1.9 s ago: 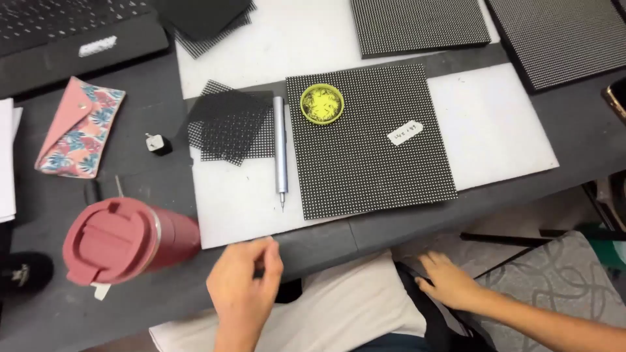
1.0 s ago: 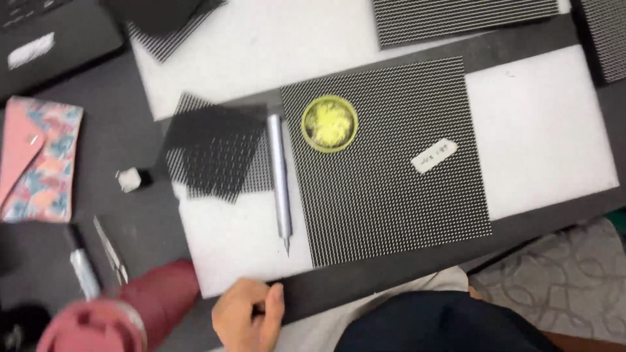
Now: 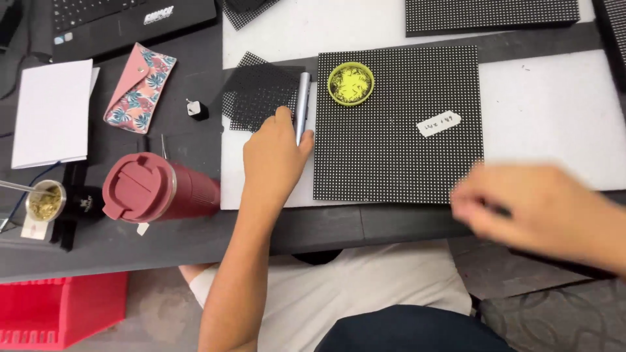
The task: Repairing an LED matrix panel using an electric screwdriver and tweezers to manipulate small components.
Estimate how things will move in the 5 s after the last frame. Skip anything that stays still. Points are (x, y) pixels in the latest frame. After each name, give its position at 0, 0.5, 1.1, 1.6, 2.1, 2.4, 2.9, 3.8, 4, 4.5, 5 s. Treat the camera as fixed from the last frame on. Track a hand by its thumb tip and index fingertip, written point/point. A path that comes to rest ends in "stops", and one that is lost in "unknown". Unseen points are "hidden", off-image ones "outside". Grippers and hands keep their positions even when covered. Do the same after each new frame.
silver pen-shaped electric screwdriver: (301, 119) (273, 80) (263, 81) (282, 88) (313, 97) (330, 104) (331, 104) (390, 108) (380, 109) (369, 107) (371, 111)
left hand: (305, 133)/(288, 132) (295, 68)/(284, 63) (267, 44)/(275, 33) (290, 40)/(291, 41) (331, 54)/(330, 43) (356, 65)/(354, 49) (360, 67)/(357, 48) (419, 79)/(415, 73) (419, 72)/(414, 77) (410, 69)/(408, 72) (409, 78)/(408, 74)
right hand: (462, 213)/(459, 209) (391, 105)/(397, 102) (387, 113)/(388, 101) (391, 97)/(394, 94) (394, 88)/(395, 86) (394, 94)/(396, 87) (394, 92)/(398, 86) (395, 103)/(410, 90) (396, 101)/(405, 88) (398, 93)/(405, 88) (403, 103)/(408, 98)

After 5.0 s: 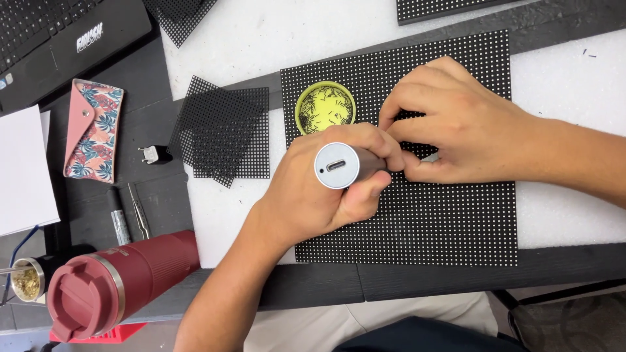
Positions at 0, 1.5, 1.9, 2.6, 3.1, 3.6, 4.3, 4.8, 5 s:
silver pen-shaped electric screwdriver: (352, 164) (299, 186) (342, 199) (368, 213) (369, 215) (385, 208) (373, 227) (321, 217) (302, 199)
left hand: (386, 174)/(388, 152) (335, 196)/(338, 165) (377, 210)/(377, 180) (402, 220)/(397, 198) (404, 221)/(398, 200) (385, 223)/(384, 199) (384, 237)/(382, 207) (359, 229)/(357, 191) (338, 213)/(340, 177)
right hand: (394, 156)/(401, 149) (385, 163)/(396, 153) (385, 150)/(394, 143) (384, 149)/(393, 142) (385, 150)/(392, 143) (357, 134)/(372, 133) (393, 158)/(385, 163) (385, 196)/(405, 190) (383, 206)/(397, 186)

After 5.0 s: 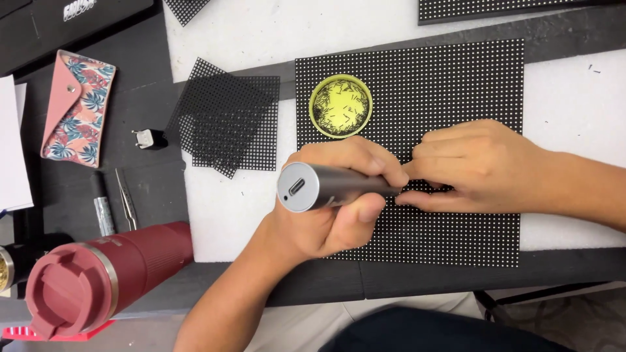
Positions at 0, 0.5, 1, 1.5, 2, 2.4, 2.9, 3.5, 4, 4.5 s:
silver pen-shaped electric screwdriver: (336, 187) (320, 185) (334, 190) (358, 199) (368, 195) (365, 212) (359, 217) (306, 212) (225, 192) (248, 190)
left hand: (375, 202)/(377, 166) (358, 192)/(355, 167) (366, 197)/(363, 172) (386, 207)/(380, 193) (381, 206)/(369, 183) (372, 221)/(372, 191) (382, 217)/(376, 199) (346, 225)/(345, 187) (253, 196)/(256, 173) (282, 194)/(280, 174)
right hand: (398, 201)/(413, 182) (400, 176)/(409, 170) (402, 175)/(409, 169) (403, 166)/(399, 157) (353, 127)/(349, 114) (385, 179)/(416, 177) (382, 197)/(411, 178) (376, 191)/(389, 179) (380, 158)/(380, 143) (380, 136)/(377, 123)

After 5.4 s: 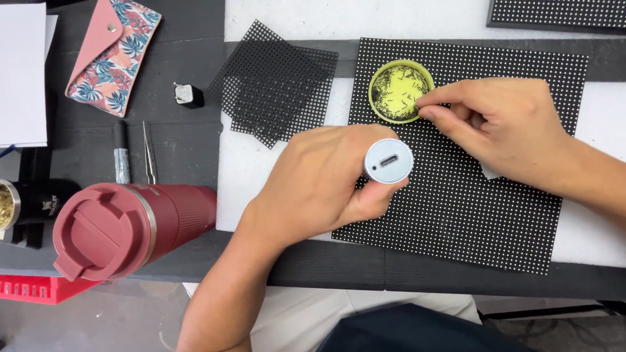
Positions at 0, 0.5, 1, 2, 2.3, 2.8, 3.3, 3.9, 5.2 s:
silver pen-shaped electric screwdriver: (383, 162) (383, 163) (375, 173) (365, 173) (286, 149) (285, 144) (303, 157) (328, 185) (386, 216)
left hand: (397, 172)/(391, 148) (399, 179)/(391, 152) (407, 180)/(393, 164) (408, 200)/(405, 160) (332, 157)/(329, 129) (322, 152)/(319, 137) (341, 166)/(344, 167) (360, 196)/(357, 177) (424, 231)/(418, 203)
right hand: (426, 113)/(424, 103) (430, 128)/(422, 116) (417, 183)/(414, 161) (421, 198)/(421, 166) (421, 182)/(416, 167) (428, 147)/(425, 131) (435, 88)/(428, 70) (437, 121)/(445, 122) (442, 129)/(449, 127)

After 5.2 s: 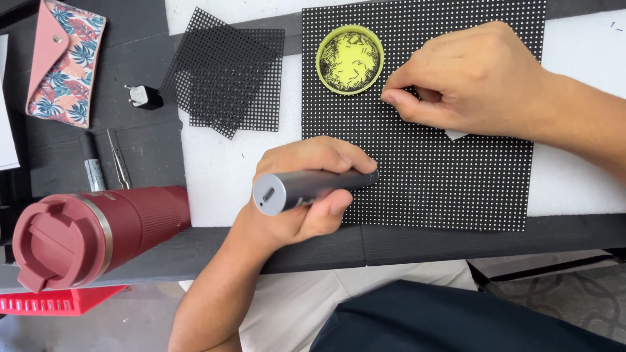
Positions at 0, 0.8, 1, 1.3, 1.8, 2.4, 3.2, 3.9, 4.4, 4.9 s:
silver pen-shaped electric screwdriver: (311, 187) (371, 205) (371, 207) (369, 207) (365, 207) (363, 211) (366, 179) (384, 202) (414, 201) (437, 205)
left hand: (349, 196)/(347, 169) (415, 207)/(407, 178) (419, 206)/(410, 180) (417, 206)/(408, 180) (416, 205)/(403, 179) (411, 207)/(404, 174) (414, 191)/(413, 155) (436, 209)/(422, 178) (456, 205)/(437, 185) (443, 213)/(439, 188)
right hand: (386, 90)/(394, 87) (389, 108)/(398, 103) (397, 115)/(405, 115) (402, 138)/(405, 136) (398, 140)/(401, 136) (398, 154)/(398, 148) (393, 87)/(388, 71) (391, 76)/(388, 63) (384, 65)/(380, 56) (389, 59)/(381, 53)

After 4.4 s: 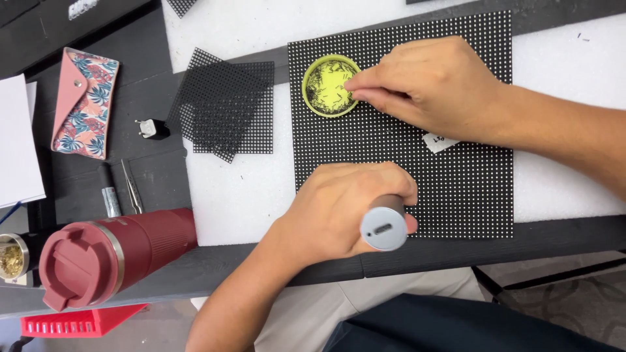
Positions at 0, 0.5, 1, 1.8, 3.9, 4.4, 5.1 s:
silver pen-shaped electric screwdriver: (385, 218) (407, 220) (390, 227) (365, 218) (264, 170) stops
left hand: (416, 221)/(404, 202) (404, 230)/(405, 205) (401, 225)/(394, 202) (398, 236)/(394, 195) (267, 241)/(267, 240) unknown
right hand: (355, 94)/(352, 86) (360, 88)/(353, 82) (395, 160)/(388, 166) (399, 192)/(419, 179) (400, 165)/(408, 169) (389, 160)/(396, 161) (359, 99)/(354, 93)

